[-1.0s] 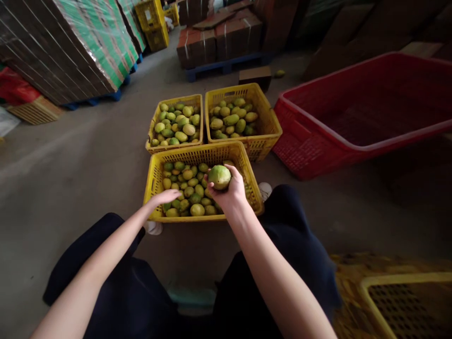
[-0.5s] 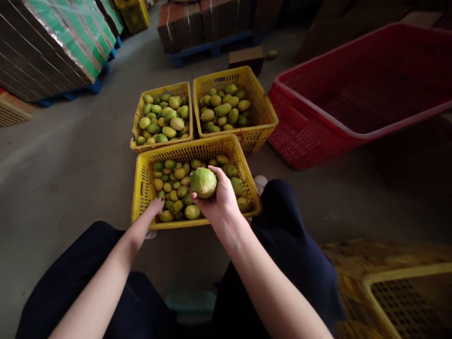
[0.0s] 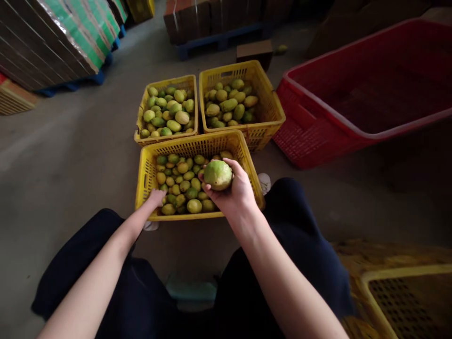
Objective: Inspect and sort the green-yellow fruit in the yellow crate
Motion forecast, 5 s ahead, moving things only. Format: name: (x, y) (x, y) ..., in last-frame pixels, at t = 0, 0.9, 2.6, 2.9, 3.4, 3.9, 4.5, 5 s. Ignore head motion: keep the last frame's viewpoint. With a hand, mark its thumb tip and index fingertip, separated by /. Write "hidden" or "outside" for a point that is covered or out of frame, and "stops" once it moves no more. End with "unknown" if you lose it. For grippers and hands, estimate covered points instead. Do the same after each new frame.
large bumpy green lemon: (218, 175) (184, 180) (172, 195) (173, 192) (182, 187) (179, 189) (171, 197) hidden
oval yellow-green lemon: hidden (152, 197) (153, 198) (157, 193) (164, 187) (160, 189) (158, 194) (163, 191)
right hand: (221, 158)/(215, 160) (189, 167)/(178, 171) (178, 173)/(169, 171) (177, 167)/(170, 172) (180, 172)/(176, 171) (182, 169)/(173, 173) (171, 172)/(168, 180) unknown

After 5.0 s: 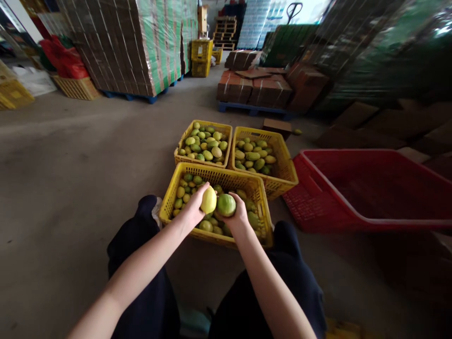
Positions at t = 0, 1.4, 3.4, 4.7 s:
oval yellow-green lemon: (208, 200) (197, 199) stops
left hand: (208, 184)/(211, 187) (193, 186)/(196, 187) stops

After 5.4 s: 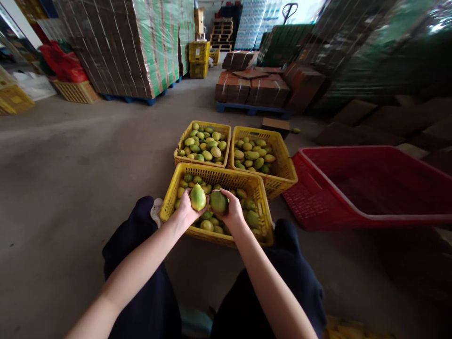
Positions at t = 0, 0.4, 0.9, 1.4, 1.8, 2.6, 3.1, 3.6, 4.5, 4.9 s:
large bumpy green lemon: (218, 202) (222, 196) (209, 193) (195, 189) (196, 193) (199, 198) (198, 196) (203, 191) (199, 190) (203, 193)
oval yellow-green lemon: (198, 197) (199, 196) (200, 201) (209, 200) (212, 198) (216, 203) (214, 202) (216, 200) (221, 204) (221, 204)
left hand: (192, 187)/(197, 186) (196, 183)/(201, 183) (201, 183)/(206, 179) (191, 175)/(194, 179) (190, 178)/(197, 182) (196, 181)/(206, 189) (196, 181)/(201, 185) (198, 177)/(203, 177) (194, 180)/(200, 178) (196, 183)/(203, 182)
right hand: (220, 191)/(217, 190) (223, 183)/(220, 186) (193, 207)/(198, 189) (205, 202)/(213, 188) (203, 201)/(212, 190) (207, 200)/(212, 195) (207, 198)/(211, 194) (218, 188)/(219, 192) (224, 194)/(219, 195) (222, 194)/(218, 194)

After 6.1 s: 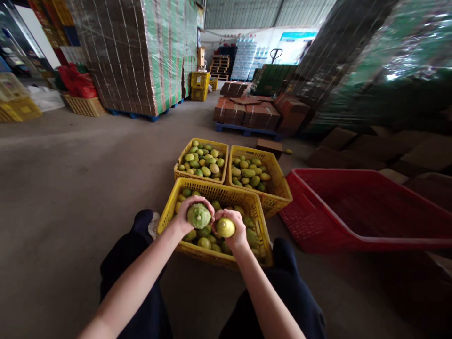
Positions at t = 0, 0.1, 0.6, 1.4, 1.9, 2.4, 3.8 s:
large bumpy green lemon: (198, 216) (199, 216) (200, 205) (200, 204) (194, 203) (192, 200) hidden
oval yellow-green lemon: (225, 227) (225, 226) (222, 209) (209, 227) (200, 175) (181, 167) (181, 167)
left hand: (205, 198)/(207, 205) (203, 198)/(207, 202) (195, 199)/(202, 195) (194, 194)/(200, 195) (189, 194)/(194, 193) (186, 191)/(194, 191) (231, 232)/(228, 241)
right hand: (222, 210)/(222, 220) (222, 207)/(222, 217) (227, 206)/(224, 200) (206, 214)/(206, 215) (201, 165)/(197, 167) (209, 208)/(208, 209) (273, 207)/(277, 205)

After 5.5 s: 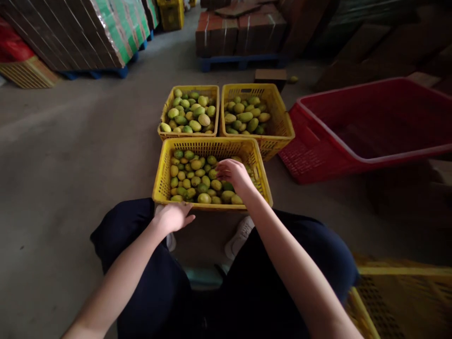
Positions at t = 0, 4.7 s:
right hand: (220, 165)/(219, 165) (230, 106)/(217, 111)

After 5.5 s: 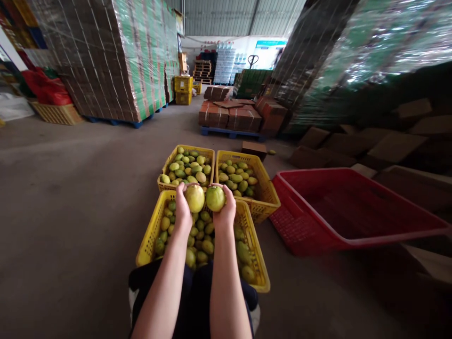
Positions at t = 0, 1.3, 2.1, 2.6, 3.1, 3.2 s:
plump yellow lemon: (194, 198) hidden (189, 207) (190, 209) stops
round green-yellow lemon: (215, 198) (219, 217) (221, 216) stops
right hand: (224, 185)/(214, 185) (222, 202)/(219, 204) (226, 201)/(223, 205) (224, 200)/(220, 205) (225, 202)/(225, 206) (226, 203)/(224, 205)

